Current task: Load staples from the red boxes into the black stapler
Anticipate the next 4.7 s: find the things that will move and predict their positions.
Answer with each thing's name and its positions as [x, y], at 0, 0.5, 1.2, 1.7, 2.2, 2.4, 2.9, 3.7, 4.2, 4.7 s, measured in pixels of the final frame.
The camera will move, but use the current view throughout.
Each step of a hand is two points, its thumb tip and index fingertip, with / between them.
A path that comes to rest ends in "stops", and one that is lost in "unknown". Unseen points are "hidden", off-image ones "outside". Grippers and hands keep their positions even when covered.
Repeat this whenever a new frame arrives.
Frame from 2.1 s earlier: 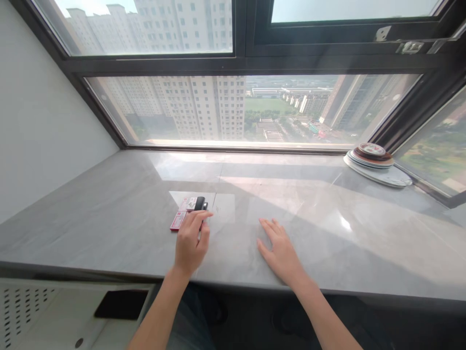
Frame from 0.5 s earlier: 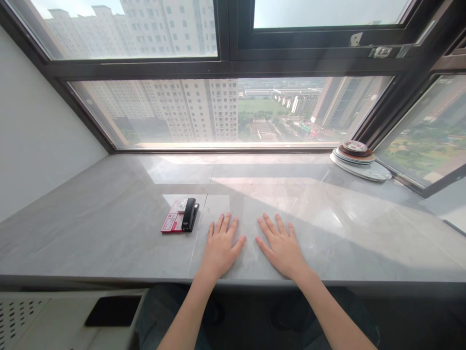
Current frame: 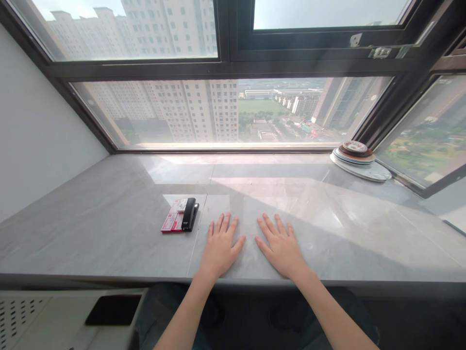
black stapler: [189, 214] [189, 214] [189, 214] [189, 214] [189, 214] [189, 214] [189, 214] [220, 213] [241, 209] [255, 211]

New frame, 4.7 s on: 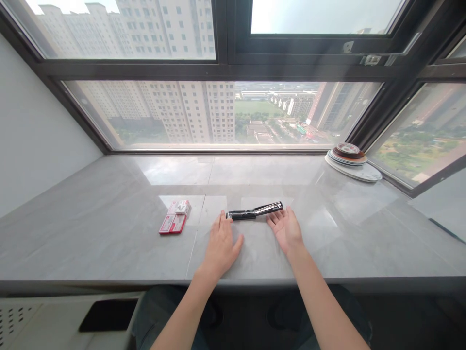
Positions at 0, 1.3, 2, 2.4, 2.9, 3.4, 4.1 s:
red staple box: [177, 224] [248, 236] [235, 236] [241, 237] [247, 237] [246, 240] [248, 241]
left hand: [239, 234]/[235, 219] [240, 244]/[240, 231] [238, 244]/[239, 226] [238, 243]/[239, 226] [234, 233]/[237, 228] [233, 231]/[236, 230] [233, 223]/[228, 211]
right hand: [289, 208]/[278, 208] [255, 232]/[259, 241] [247, 233]/[246, 237] [250, 230]/[250, 232] [259, 239]/[256, 231] [246, 243]/[242, 236] [246, 242]/[243, 241]

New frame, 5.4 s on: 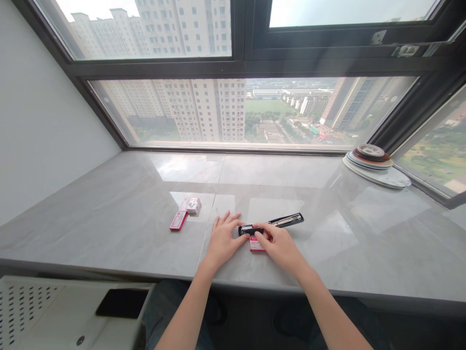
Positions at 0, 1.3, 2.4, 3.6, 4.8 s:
black stapler: [269, 225] [279, 225] [255, 227] [257, 232] [261, 236]
red staple box: [256, 244] [241, 238] [249, 243] stops
red staple box: [178, 221] [178, 221] [202, 236] [249, 243] [249, 243]
red staple box: [184, 205] [184, 205] [184, 205] [184, 211] [251, 237]
left hand: [248, 235]/[247, 229] [239, 248]/[256, 228] [207, 242]/[204, 225] [184, 218]/[187, 204] [236, 232]/[234, 211]
right hand: [261, 234]/[258, 232] [277, 224]/[278, 224] [258, 228]/[257, 224] [259, 233]/[259, 231] [255, 258]/[260, 226]

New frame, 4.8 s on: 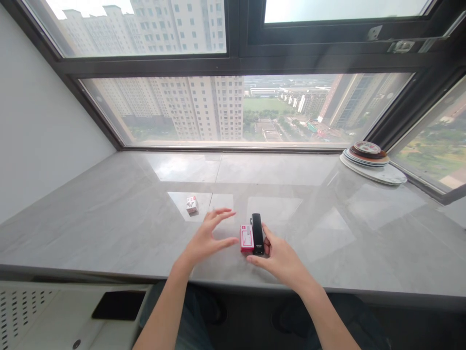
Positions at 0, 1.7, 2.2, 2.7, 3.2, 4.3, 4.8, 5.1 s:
black stapler: [257, 234] hidden hidden [342, 220] stops
red staple box: [247, 247] [325, 235] [332, 235] stops
red staple box: [247, 242] [325, 231] [332, 231] stops
red staple box: [247, 235] [325, 225] [332, 225] stops
small white box: [192, 205] [310, 206] [317, 207] stops
left hand: [232, 231]/[230, 210] [318, 209]/[305, 205] [327, 209]/[312, 205] [274, 228]/[275, 215] [246, 242]/[244, 222] [247, 242]/[244, 221] unknown

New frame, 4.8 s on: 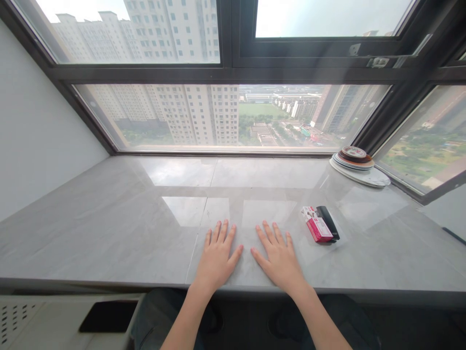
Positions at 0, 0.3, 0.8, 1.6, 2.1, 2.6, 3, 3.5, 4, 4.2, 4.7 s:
black stapler: [328, 224] [328, 224] [328, 224] [328, 224] [328, 224] [328, 224] [328, 224] [323, 224] [242, 228] [244, 229] [257, 233]
red staple box: [317, 236] [317, 236] [317, 236] [317, 236] [317, 236] [317, 236] [315, 236] [312, 236] [288, 240] [277, 242] [240, 248]
red staple box: [319, 232] [319, 232] [319, 232] [319, 232] [319, 232] [319, 232] [316, 232] [314, 232] [265, 224] [247, 221] [205, 214]
red staple box: [321, 227] [321, 227] [321, 227] [321, 227] [321, 227] [321, 227] [318, 227] [316, 227] [232, 230] [227, 231] [204, 209]
small white box: [309, 213] [309, 213] [309, 213] [309, 213] [309, 213] [309, 213] [307, 213] [305, 213] [232, 217] [228, 218] [231, 209]

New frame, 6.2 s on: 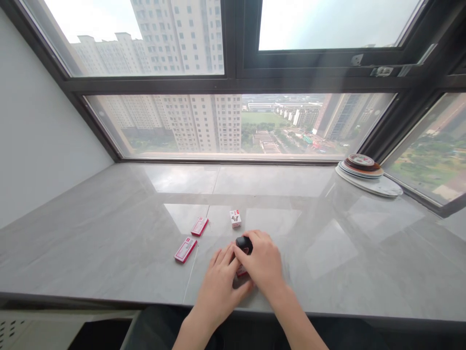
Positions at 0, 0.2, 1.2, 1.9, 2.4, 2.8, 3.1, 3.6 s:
black stapler: [244, 246] [256, 243] [265, 244] stops
red staple box: [241, 272] [241, 272] [255, 267] [243, 269] [246, 269] [256, 265] stops
left hand: [250, 280]/[252, 252] [244, 277]/[247, 251] [240, 277]/[243, 264] [239, 276]/[244, 259] [237, 276]/[243, 262] [236, 269]/[234, 267] [241, 262]/[240, 273] [252, 267]/[248, 251]
right hand: [241, 245]/[242, 238] [268, 226]/[263, 228] [267, 260]/[270, 270] [241, 248]/[242, 248] [250, 272]/[249, 276] [267, 270]/[265, 256] [268, 269]/[267, 265] [292, 245]/[293, 231]

